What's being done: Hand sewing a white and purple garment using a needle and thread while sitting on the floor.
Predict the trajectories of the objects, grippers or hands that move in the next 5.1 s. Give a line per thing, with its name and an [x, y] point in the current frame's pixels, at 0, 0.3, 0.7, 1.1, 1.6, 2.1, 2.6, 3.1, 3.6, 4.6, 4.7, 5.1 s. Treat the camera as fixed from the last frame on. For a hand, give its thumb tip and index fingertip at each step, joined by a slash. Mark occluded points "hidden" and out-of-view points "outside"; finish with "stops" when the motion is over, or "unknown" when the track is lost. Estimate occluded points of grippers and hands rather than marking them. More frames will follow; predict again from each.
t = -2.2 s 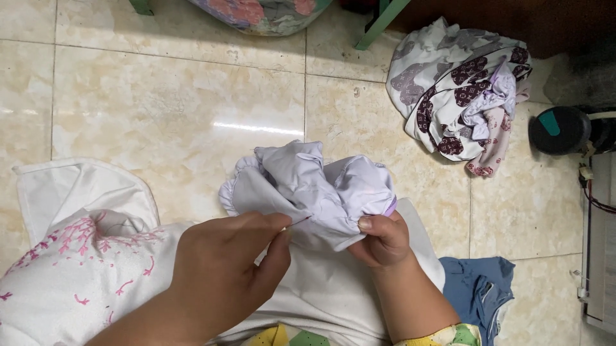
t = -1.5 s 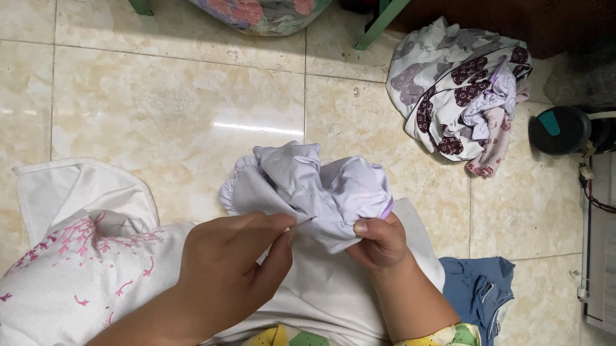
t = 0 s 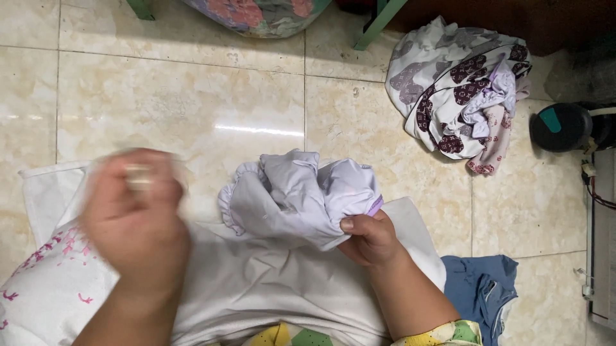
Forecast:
white and purple garment: [303, 199] [314, 190] [313, 189] [320, 191] [320, 190] [320, 191] [318, 193] [317, 192] [324, 197] [320, 198] [320, 197] [314, 191]
seam ripper with cream handle: [139, 177] [280, 218] [292, 224] [299, 226] [295, 228] [296, 225] [295, 226] [290, 228] [290, 213] [277, 195] [279, 202] [301, 223]
left hand: [166, 169]/[162, 164] [296, 220]/[299, 211] [298, 234]/[294, 217] [294, 235]/[297, 219] [289, 233]/[293, 222] [293, 231]/[297, 219] [290, 235]/[295, 221] [287, 232]/[288, 218] [308, 219]/[312, 222] [289, 200]/[291, 199] [292, 208]/[289, 197] [295, 233]/[300, 218]
right hand: [347, 230]/[326, 181] [333, 230]/[329, 180] [340, 230]/[341, 183] [342, 234]/[348, 180] [341, 234]/[350, 189] [339, 236]/[346, 192] [339, 236]/[345, 193] [339, 237]/[346, 193] [337, 229]/[335, 193] [331, 211]/[318, 187] [336, 214]/[321, 184] [344, 207]/[331, 177]

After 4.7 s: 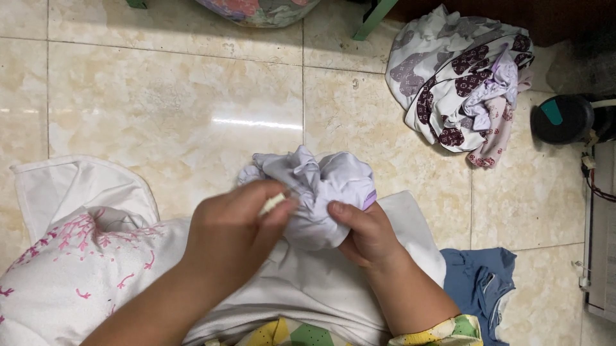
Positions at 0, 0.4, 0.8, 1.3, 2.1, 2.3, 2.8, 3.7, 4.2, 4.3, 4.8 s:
seam ripper with cream handle: [275, 201] [298, 222] [298, 222] [297, 222] [299, 217] [299, 220] [301, 217] [296, 219] stops
left hand: [288, 206]/[286, 196] [292, 232]/[297, 216] [294, 229]/[298, 216] [294, 229]/[297, 218] [295, 225]/[300, 214] [295, 228]/[299, 219] [297, 225]/[304, 212] [291, 226]/[299, 214] [297, 229]/[306, 216] [302, 237]/[307, 225] [289, 227]/[298, 213]
right hand: [334, 211]/[318, 181] [342, 204]/[328, 173] [341, 207]/[328, 175] [341, 207]/[331, 174] [338, 209]/[329, 176] [341, 207]/[331, 175] [339, 209]/[329, 176] [339, 212]/[335, 176] [336, 214]/[334, 180] [332, 216]/[327, 181] [338, 215]/[337, 175]

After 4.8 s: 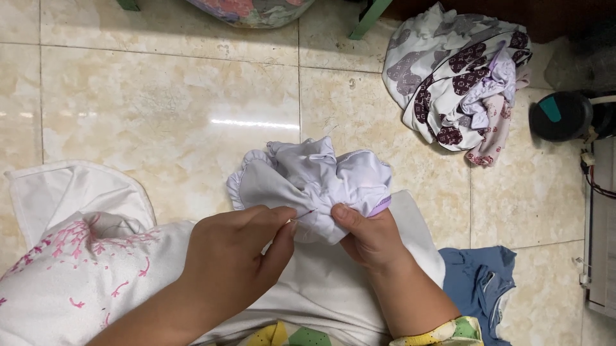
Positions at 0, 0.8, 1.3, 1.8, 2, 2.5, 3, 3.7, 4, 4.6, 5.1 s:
seam ripper with cream handle: [293, 219] [292, 216] [291, 214] [290, 213] [290, 213] [290, 211] [283, 210] [289, 209] [288, 209] [287, 208] [283, 208]
left hand: [287, 228]/[296, 214] [294, 259]/[303, 250] [288, 222]/[294, 212] [296, 245]/[305, 229] [290, 224]/[297, 214] [289, 220]/[294, 207] [281, 221]/[286, 208] [286, 217]/[292, 209] [285, 218]/[291, 207] stops
right hand: [336, 215]/[334, 175] [330, 212]/[326, 178] [338, 211]/[333, 173] [330, 213]/[323, 175] [338, 206]/[326, 169] [338, 209]/[330, 169] [340, 205]/[325, 170] [339, 208]/[327, 172] [341, 206]/[329, 171] [335, 216]/[326, 182] [333, 224]/[328, 187]

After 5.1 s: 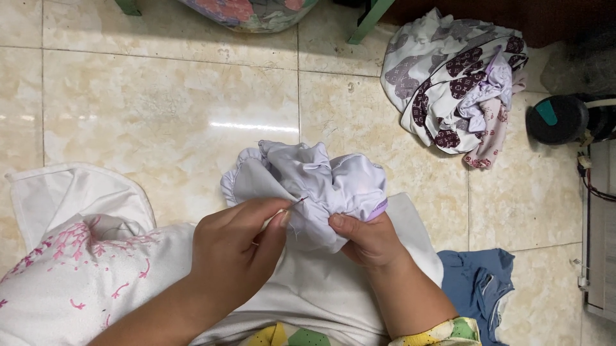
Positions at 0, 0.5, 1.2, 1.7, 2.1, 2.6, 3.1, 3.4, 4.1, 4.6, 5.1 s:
seam ripper with cream handle: [283, 210] [286, 217] [263, 195] [225, 201] [289, 221] [288, 218] [283, 216] [261, 206] [296, 226] [294, 223] [278, 253]
left hand: [282, 216]/[288, 208] [286, 219]/[294, 210] [265, 197]/[266, 184] [241, 198]/[242, 180] [306, 230]/[304, 212] [300, 221]/[298, 220] [306, 235]/[302, 203] [272, 205]/[272, 199] [293, 232]/[295, 221] [292, 230]/[292, 218] [278, 258]/[280, 243]
right hand: [333, 226]/[328, 189] [331, 230]/[326, 192] [321, 240]/[314, 205] [330, 232]/[319, 196] [352, 219]/[330, 183] [347, 222]/[333, 193] [327, 227]/[334, 174] [327, 227]/[331, 177] [332, 218]/[341, 170] [330, 222]/[339, 170] [323, 232]/[331, 180]

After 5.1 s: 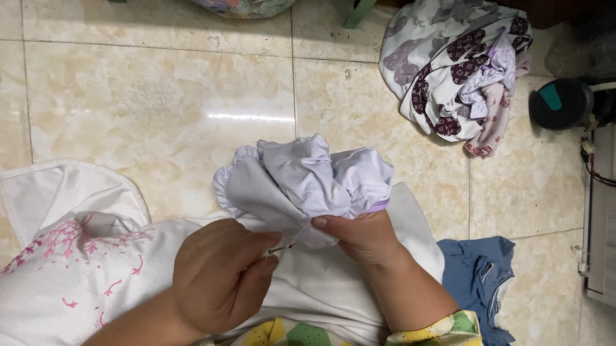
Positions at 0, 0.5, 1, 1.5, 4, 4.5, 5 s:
white and purple garment: [304, 186] [304, 186] [302, 178] [307, 184] [460, 135] [490, 154] [462, 117]
seam ripper with cream handle: [272, 251] [275, 228] [277, 207] [264, 211] hidden hidden hidden
left hand: [273, 256]/[274, 241] [231, 210]/[239, 204] [301, 218]/[292, 189] [288, 217]/[282, 183] unknown
right hand: [320, 227]/[329, 173] [305, 231]/[307, 186] [318, 221]/[320, 170] [315, 222]/[315, 179] [536, 140]/[528, 132] [578, 172]/[551, 163] [493, 110]/[483, 99]

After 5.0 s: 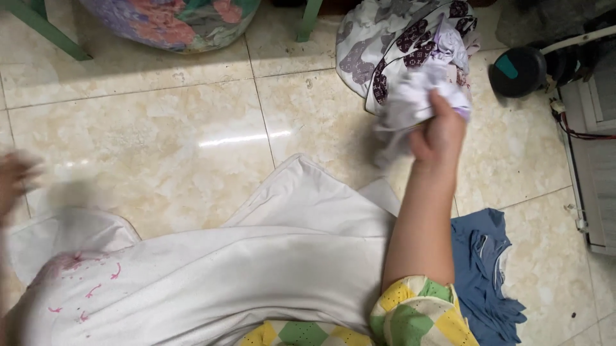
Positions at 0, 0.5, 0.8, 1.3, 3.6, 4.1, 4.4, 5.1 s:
white and purple garment: [419, 104] [261, 154] [277, 158] [290, 151] [441, 125] [389, 150] [372, 164] [275, 185]
seam ripper with cream handle: hidden [253, 173] [207, 179] hidden hidden hidden hidden [202, 164]
left hand: [17, 157]/[26, 153] [267, 175]/[263, 177] [223, 181]/[220, 186] [29, 142]/[37, 134] [97, 51]/[84, 46] unknown
right hand: [443, 92]/[435, 84] [289, 164]/[277, 142] [303, 160]/[296, 142] [318, 131]/[313, 127] [502, 121]/[492, 107] [446, 135]/[447, 120] [400, 148]/[402, 132] [308, 176]/[295, 157]

